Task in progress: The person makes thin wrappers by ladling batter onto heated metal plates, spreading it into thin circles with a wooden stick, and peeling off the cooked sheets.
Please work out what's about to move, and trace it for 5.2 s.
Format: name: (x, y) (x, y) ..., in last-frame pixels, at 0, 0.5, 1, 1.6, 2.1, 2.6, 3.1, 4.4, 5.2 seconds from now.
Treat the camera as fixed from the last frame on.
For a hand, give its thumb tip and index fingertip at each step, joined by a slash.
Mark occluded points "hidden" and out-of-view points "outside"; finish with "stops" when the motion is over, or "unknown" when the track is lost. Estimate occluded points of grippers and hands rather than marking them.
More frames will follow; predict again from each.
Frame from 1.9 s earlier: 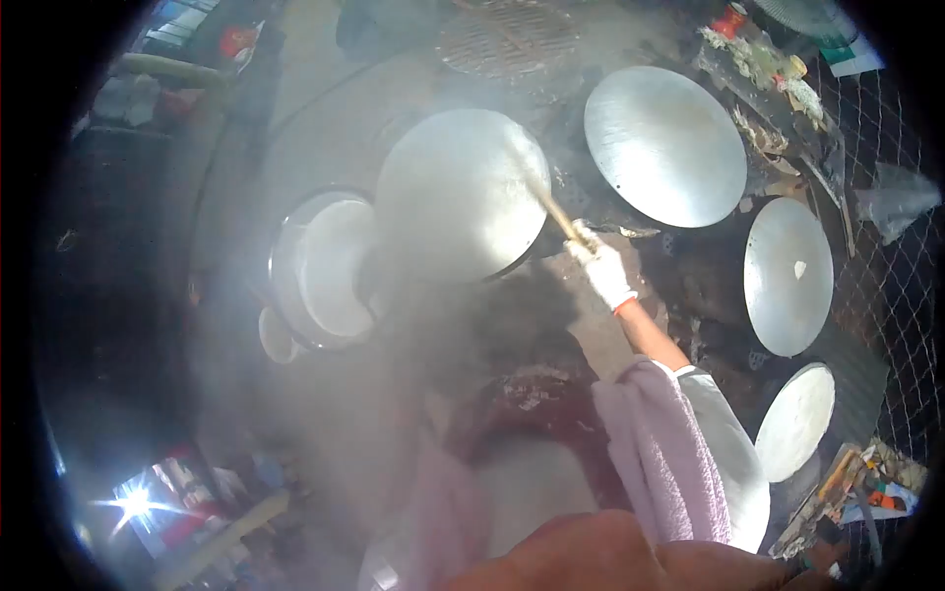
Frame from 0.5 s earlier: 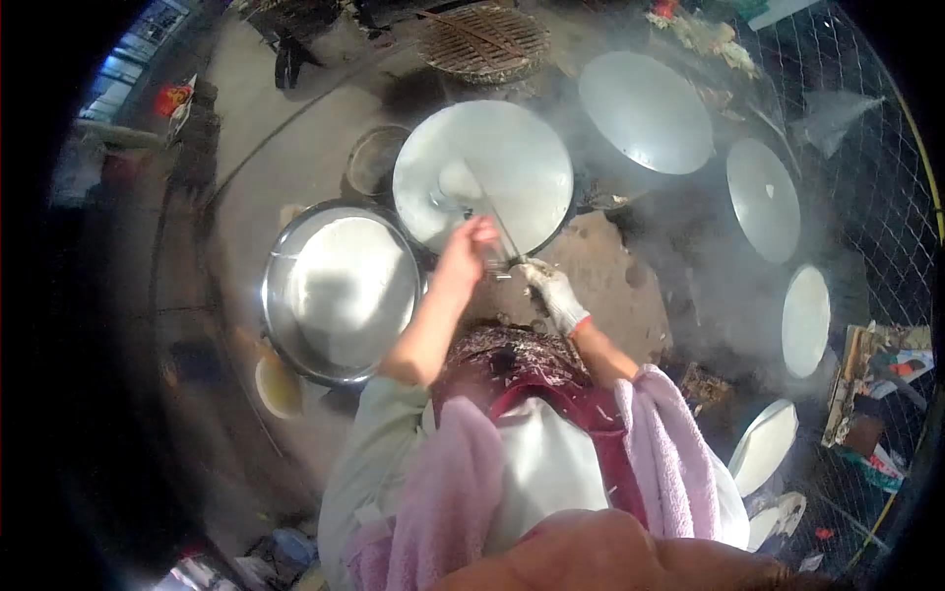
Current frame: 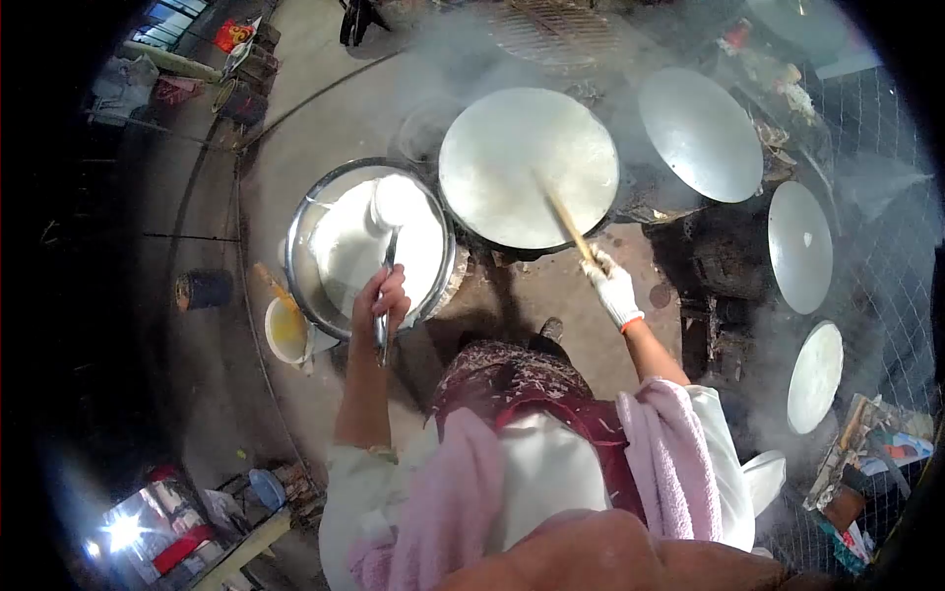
long flat wooden stick: (569, 225) (510, 261) (478, 324) (429, 397) (492, 369) (583, 418) (712, 482) (810, 524) (798, 483)
metal ladle with blue-trimmed handle: (391, 248) (391, 290) (401, 289) (362, 379) (254, 336) (431, 385) (724, 457) (838, 478) (834, 492)
thin round cooked wrapper: (762, 480) (762, 480) (762, 480) (762, 480) (762, 480) (762, 480) (762, 480) (761, 524) (725, 488)
left hand: (380, 270)/(395, 270) (378, 308)/(376, 308) (393, 300)/(389, 312) (354, 378)/(364, 387) (258, 341)/(271, 342) (410, 387)/(419, 402) (709, 454)/(698, 470) (844, 466)/(836, 477) (838, 488)/(829, 498)
right hand: (589, 265)/(596, 249) (526, 336)/(537, 316) (499, 399)/(510, 381) (471, 458)/(479, 438) (507, 457)/(522, 439) (549, 484)/(574, 476) (655, 508)/(663, 512) (766, 566)/(773, 564) (777, 514)/(784, 503)

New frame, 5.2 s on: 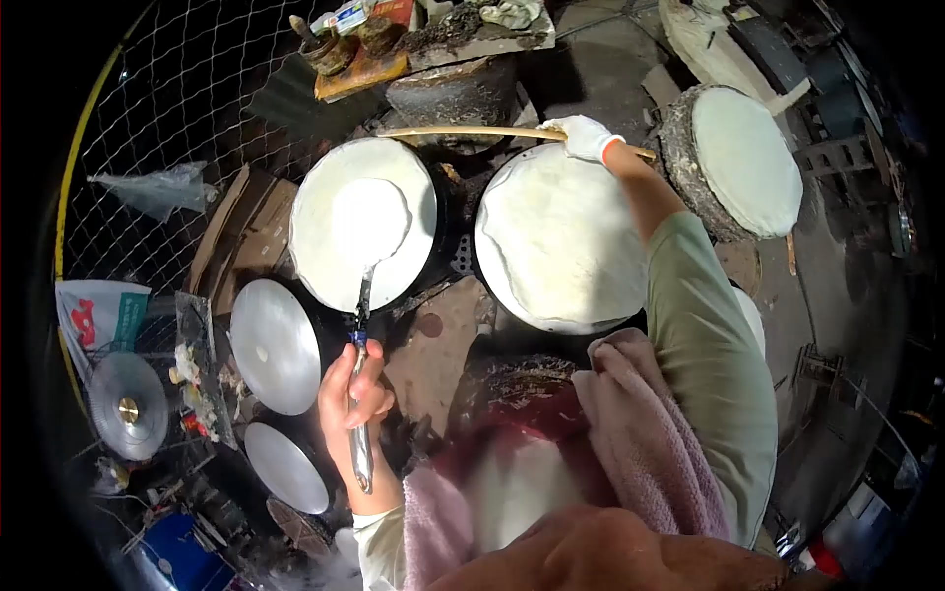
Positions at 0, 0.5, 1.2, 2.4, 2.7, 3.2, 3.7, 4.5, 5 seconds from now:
long flat wooden stick: (495, 131) (510, 123) (581, 113) (717, 142) (714, 156) (726, 213) (648, 277) (607, 238) (578, 232)
metal ladle with blue-trimmed handle: (363, 303) (346, 304) (366, 319) (535, 276) (564, 279) (625, 261) (596, 228) (454, 223) (421, 249)
thin round cooked wrapper: (564, 236) (587, 250) (610, 287) (751, 160) stops
left hand: (342, 348)/(371, 347) (324, 351)/(355, 351) (339, 352)/(370, 357) (498, 313)/(529, 325) (531, 316)/(557, 332) (614, 281)/(619, 298) (566, 257)/(567, 239) (448, 267)/(449, 266) (425, 294)/(426, 294)
right hand: (567, 140)/(545, 128) (617, 166)/(601, 146) (698, 247)/(700, 211) (764, 225)/(767, 207) (768, 231)/(768, 213) (716, 303)/(727, 284) (627, 357)/(654, 342) (592, 317)/(604, 306) (598, 312)/(605, 298)

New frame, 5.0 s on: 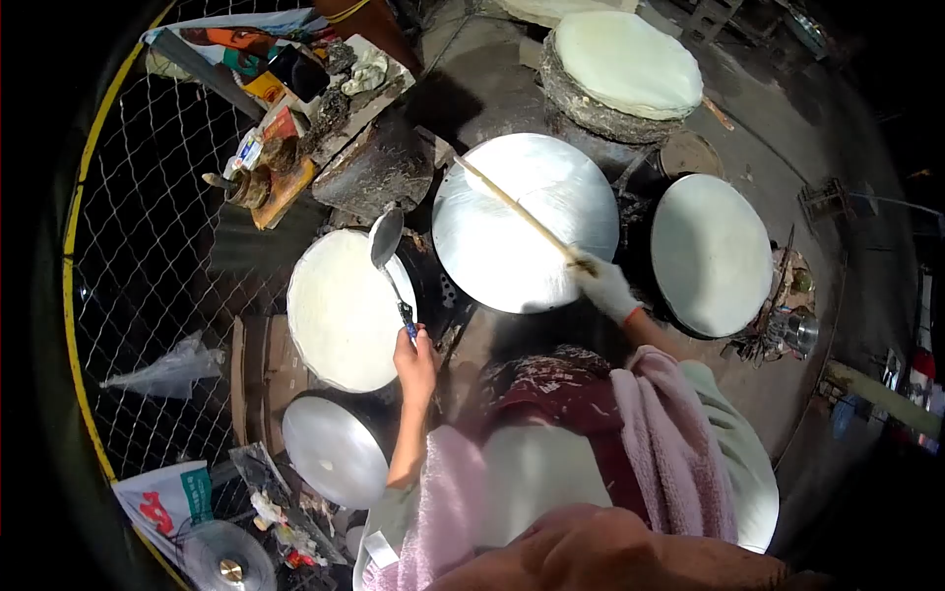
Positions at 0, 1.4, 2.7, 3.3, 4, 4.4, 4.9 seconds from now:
long flat wooden stick: (520, 211) (524, 174) (571, 238) (521, 265) (525, 300) (554, 279) (580, 241)
metal ladle with blue-trimmed handle: (399, 295) (419, 369) (516, 343) (410, 380) (464, 375) (494, 358) (505, 340)
left hand: (421, 329)/(423, 330) (452, 391)/(455, 397) (515, 381)/(506, 379) (432, 419)/(428, 415) (488, 418)/(485, 410) (524, 402)/(519, 395) (532, 384)/(526, 379)
right hand: (576, 265)/(578, 251) (591, 197)/(583, 189) (633, 295)/(620, 282) (534, 325)/(537, 323) (580, 333)/(587, 331) (613, 308)/(618, 310) (628, 286)/(632, 272)

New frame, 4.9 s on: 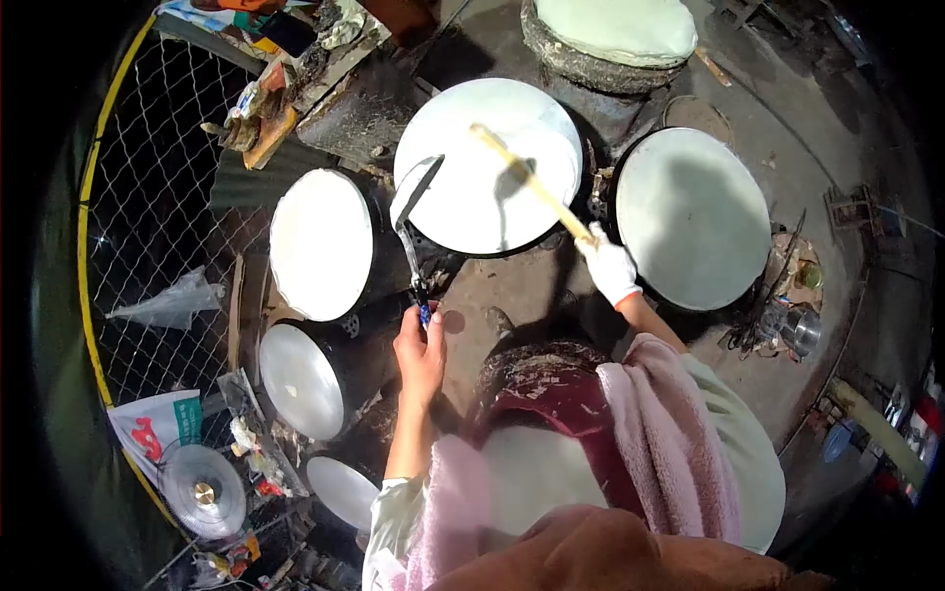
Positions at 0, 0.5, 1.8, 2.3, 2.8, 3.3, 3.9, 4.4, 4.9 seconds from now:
long flat wooden stick: (532, 182) (495, 82) (537, 165) (503, 192) (535, 152) (489, 217) (320, 361) (339, 440) (364, 483)
metal ladle with blue-trimmed handle: (413, 266) (416, 262) (450, 167) (453, 190) (402, 225) (356, 345) (287, 499) (372, 557) outside
left hand: (436, 315)/(434, 309) (439, 319)/(435, 312) (461, 191)/(465, 200) (468, 200)/(468, 208) (394, 252)/(412, 251) (355, 366)/(370, 362) (300, 510)/(298, 504) (388, 564)/(377, 558) outside/(463, 590)
right hand: (580, 233)/(591, 221) (544, 131)/(550, 99) (576, 240)/(578, 230) (529, 274)/(530, 267) (563, 249)/(562, 241) (554, 265)/(557, 250) (374, 375)/(365, 350) (361, 419)/(352, 404) (383, 454)/(374, 446)

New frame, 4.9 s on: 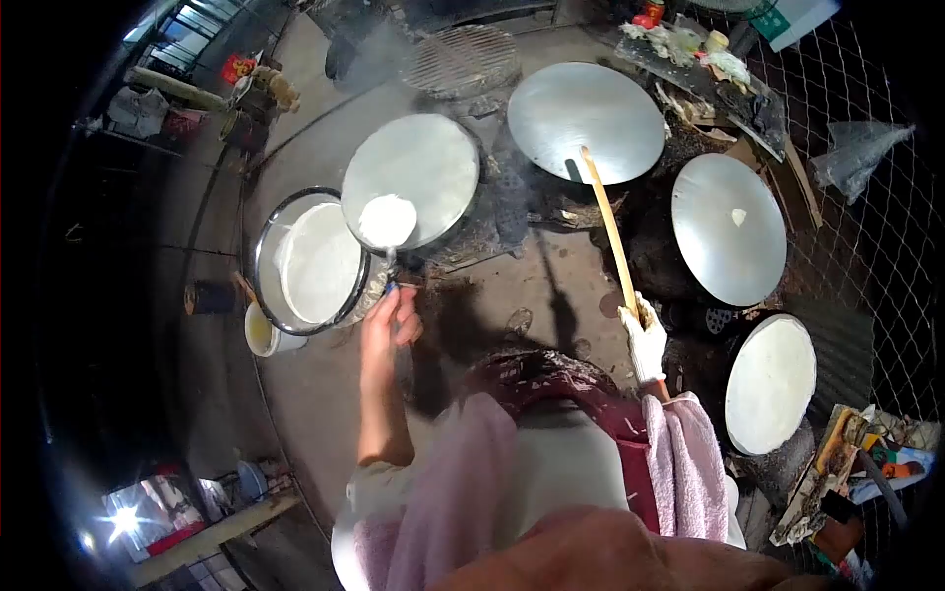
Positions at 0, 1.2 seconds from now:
long flat wooden stick: (611, 229) (666, 336)
metal ladle with blue-trimmed handle: (391, 270) (575, 118)
left hand: (393, 290)/(412, 294) (583, 127)/(582, 129)
right hand: (625, 313)/(636, 298) (607, 393)/(626, 395)

